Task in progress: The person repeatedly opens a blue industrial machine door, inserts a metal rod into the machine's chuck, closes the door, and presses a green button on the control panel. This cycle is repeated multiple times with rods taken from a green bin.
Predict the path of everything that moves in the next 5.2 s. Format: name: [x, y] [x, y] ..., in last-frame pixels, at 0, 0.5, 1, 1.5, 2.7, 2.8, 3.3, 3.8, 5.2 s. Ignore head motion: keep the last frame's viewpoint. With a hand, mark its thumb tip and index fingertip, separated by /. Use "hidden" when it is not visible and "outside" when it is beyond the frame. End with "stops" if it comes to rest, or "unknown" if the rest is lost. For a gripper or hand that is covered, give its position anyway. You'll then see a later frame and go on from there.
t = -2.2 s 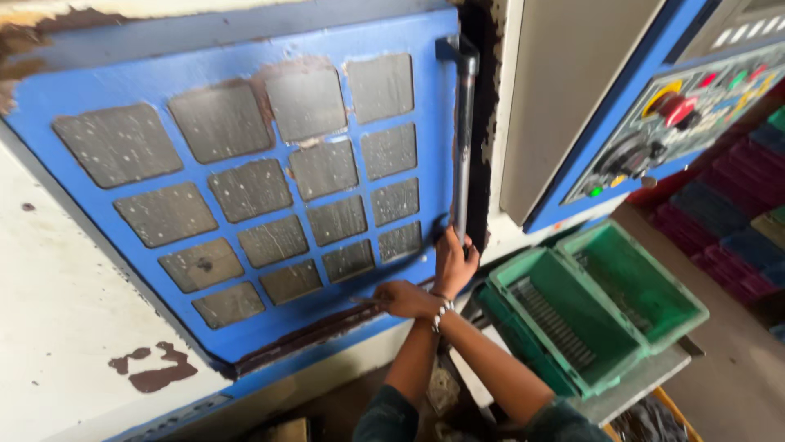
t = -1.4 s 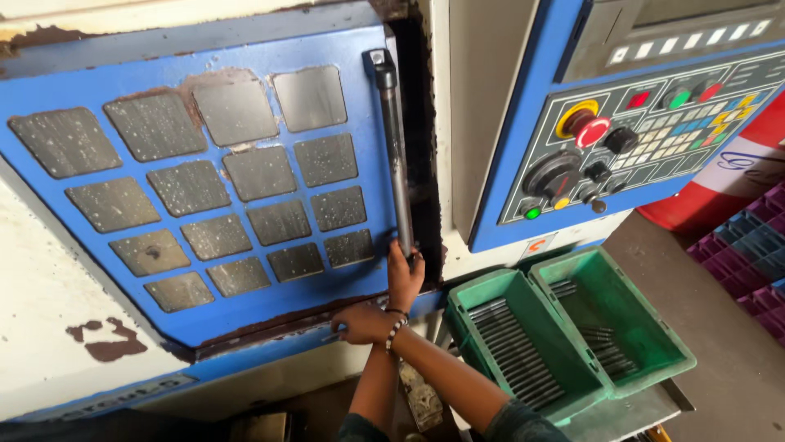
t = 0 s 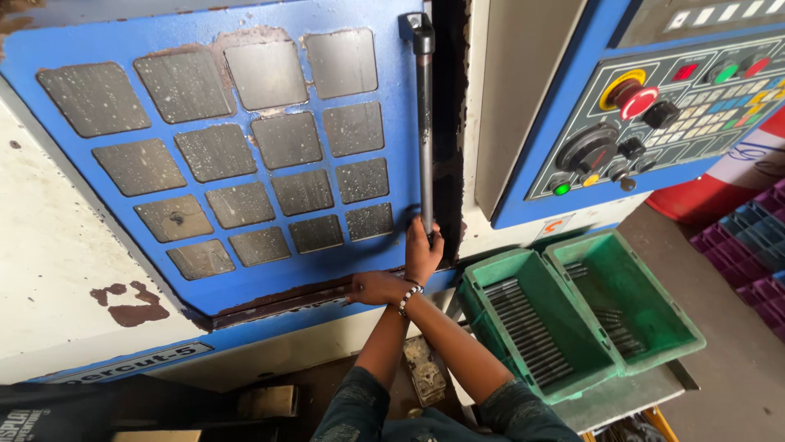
blue sliding machine door: [251, 166] [253, 167] [257, 168] [257, 166] [260, 173] [261, 173] [261, 173] [261, 172] [285, 162]
metal rod: [351, 292] [362, 305] [361, 305] [363, 302] [370, 311] [370, 311] [370, 312] [370, 312] [337, 296]
right hand: [348, 300]/[358, 291] [365, 306]/[365, 302] [362, 311]/[366, 304] [358, 299]/[362, 299] [361, 319]/[365, 310] [361, 319]/[365, 311] [362, 319]/[365, 311] [362, 319]/[366, 311] [327, 299]/[333, 295]

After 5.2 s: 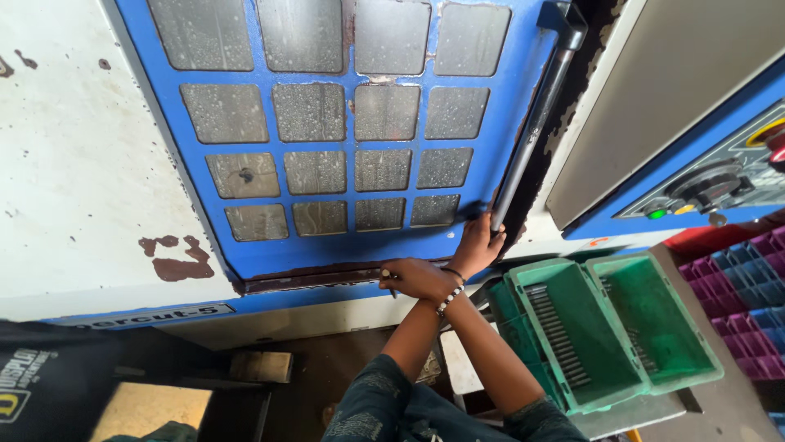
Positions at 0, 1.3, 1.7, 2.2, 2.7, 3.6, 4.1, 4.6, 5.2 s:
blue sliding machine door: [350, 133] [301, 140] [308, 146] [312, 134] [312, 137] [253, 126] [249, 126] [249, 126] [282, 145]
metal rod: [390, 284] [378, 302] [367, 297] [362, 286] [333, 290] [272, 352] [271, 352] [284, 344] [301, 319]
left hand: [504, 235]/[497, 219] [463, 215]/[455, 212] [467, 217]/[457, 212] [469, 222]/[461, 206] [455, 226]/[448, 213] [386, 241]/[383, 236] [385, 242]/[382, 239] [382, 236]/[379, 232] [426, 239]/[413, 224]
right hand: [381, 286]/[385, 281] [376, 314]/[384, 306] [364, 307]/[372, 300] [347, 288]/[356, 282] [330, 298]/[335, 291] [281, 363]/[283, 353] [283, 362]/[284, 352] [291, 353]/[293, 347] [307, 328]/[309, 321]

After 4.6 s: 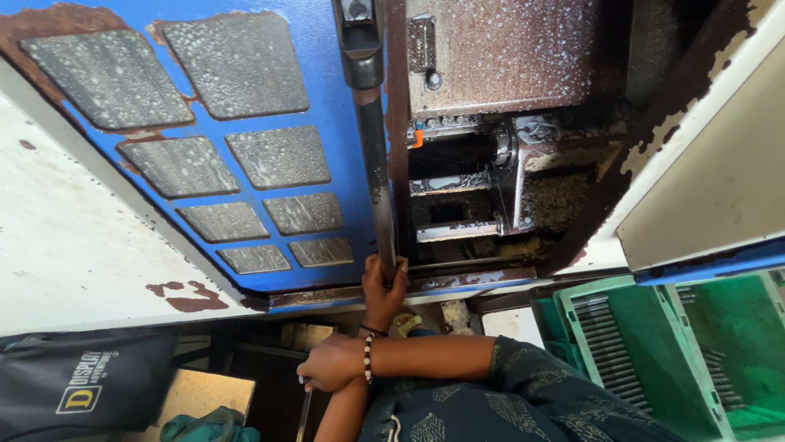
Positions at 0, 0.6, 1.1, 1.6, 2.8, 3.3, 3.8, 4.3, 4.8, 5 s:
blue sliding machine door: [243, 150] [284, 166] [308, 163] [295, 153] [301, 202] [314, 202] stops
metal rod: [303, 381] [317, 360] [374, 309] [376, 304] [390, 388] stops
left hand: [405, 264]/[401, 260] [456, 269]/[442, 248] [531, 279]/[529, 251] [517, 266]/[514, 249] [447, 250]/[438, 248] [447, 252]/[442, 250] [448, 251]/[445, 253] [449, 250]/[444, 252] [449, 248]/[447, 246] [448, 250]/[446, 244]
right hand: [309, 392]/[313, 381] [322, 372]/[327, 359] [373, 322]/[380, 311] [371, 318]/[377, 308] [400, 400]/[399, 384] [401, 397]/[403, 380] stops

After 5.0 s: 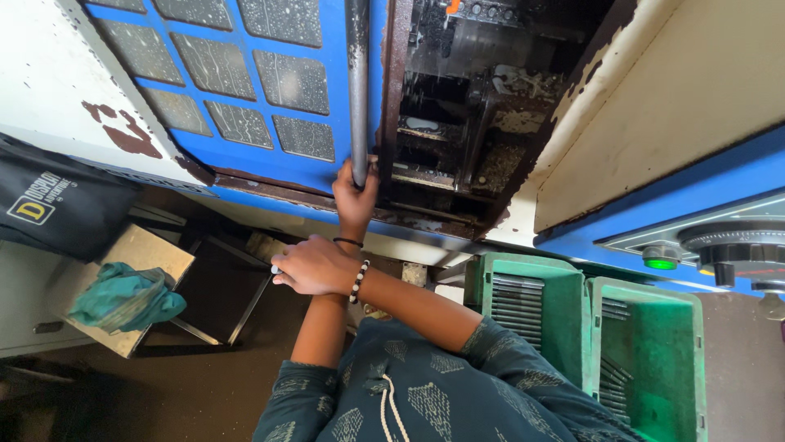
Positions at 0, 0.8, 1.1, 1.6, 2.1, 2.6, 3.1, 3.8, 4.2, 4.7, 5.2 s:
blue sliding machine door: [245, 69] [244, 69] [242, 68] [244, 68] [239, 63] [239, 63] [239, 64] [239, 64] [237, 64] [248, 70] [273, 77]
metal rod: [276, 270] [273, 269] [273, 269] [272, 269] [271, 269] [271, 268] [271, 268] [272, 267] [268, 268] [280, 269] [307, 271]
left hand: [373, 167]/[372, 160] [373, 167]/[373, 162] [373, 168]/[372, 164] [372, 167]/[371, 167] [369, 170]/[370, 163] [371, 168]/[371, 161] [371, 167]/[369, 163] [371, 168]/[369, 164] [368, 171]/[368, 163] [380, 172]/[376, 161] [429, 184]/[423, 176]
right hand: [276, 282]/[288, 269] [275, 282]/[287, 269] [275, 281]/[286, 269] [275, 281]/[284, 270] [274, 282]/[282, 270] [275, 282]/[282, 269] [274, 282]/[282, 271] [274, 281]/[282, 271] [271, 281]/[279, 270] [285, 279]/[294, 270] [310, 281]/[319, 270]

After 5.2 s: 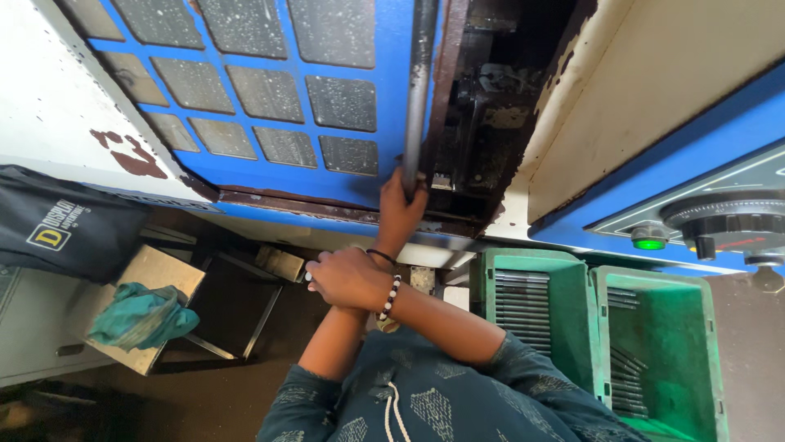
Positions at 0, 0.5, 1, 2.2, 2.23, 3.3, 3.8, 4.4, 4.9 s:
blue sliding machine door: [264, 92] [266, 95] [267, 104] [268, 104] [268, 104] [267, 104] [327, 119] [342, 87] [349, 76]
metal rod: [309, 277] [331, 267] [325, 269] [322, 271] [322, 271] [323, 272] [331, 278] [305, 251] [295, 235]
left hand: [423, 184]/[416, 177] [439, 189]/[427, 180] [441, 187]/[437, 181] [443, 189]/[435, 186] [443, 189]/[435, 186] [442, 189]/[435, 184] [451, 193]/[433, 177] [451, 202]/[444, 178] [445, 207]/[438, 177]
right hand: [313, 286]/[321, 276] [333, 275]/[338, 268] [327, 278]/[332, 269] [325, 282]/[330, 272] [325, 281]/[330, 272] [325, 282]/[330, 274] [329, 286]/[334, 277] [296, 268]/[316, 256] [296, 248]/[291, 238]

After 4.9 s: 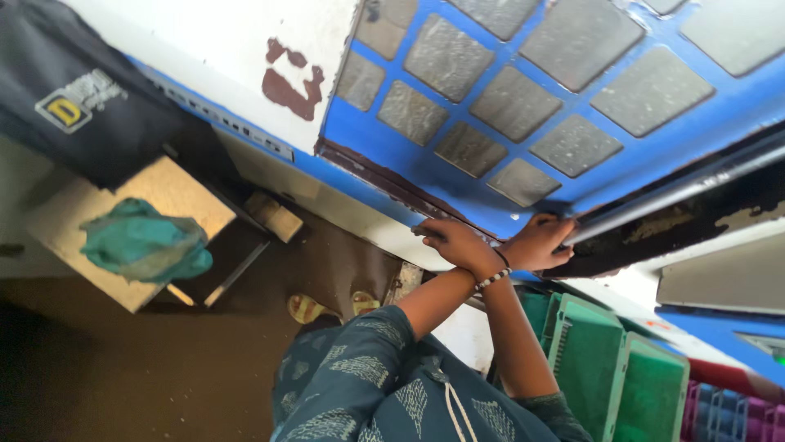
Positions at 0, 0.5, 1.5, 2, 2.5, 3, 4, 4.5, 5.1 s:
blue sliding machine door: [527, 98] [493, 73] [444, 17] [403, 3] [376, 5] [375, 27] [342, 4] [346, 3] [352, 15]
metal rod: [424, 231] [374, 217] [398, 185] [511, 212] [437, 119] [470, 110] [459, 86] [469, 70] hidden
machined metal rod: hidden hidden hidden hidden [459, 75] [480, 88] [437, 109] [461, 91] hidden
left hand: [572, 254]/[576, 227] [525, 224]/[524, 203] [484, 211]/[484, 197] [438, 173]/[419, 172] [388, 125]/[383, 128] stops
right hand: [423, 244]/[416, 231] [369, 227]/[364, 214] [396, 168]/[385, 178] [554, 181]/[524, 188] [473, 81]/[458, 88] [522, 100]/[490, 93] [461, 69]/[455, 79] [440, 83]/[479, 76] [434, 91]/[476, 84]

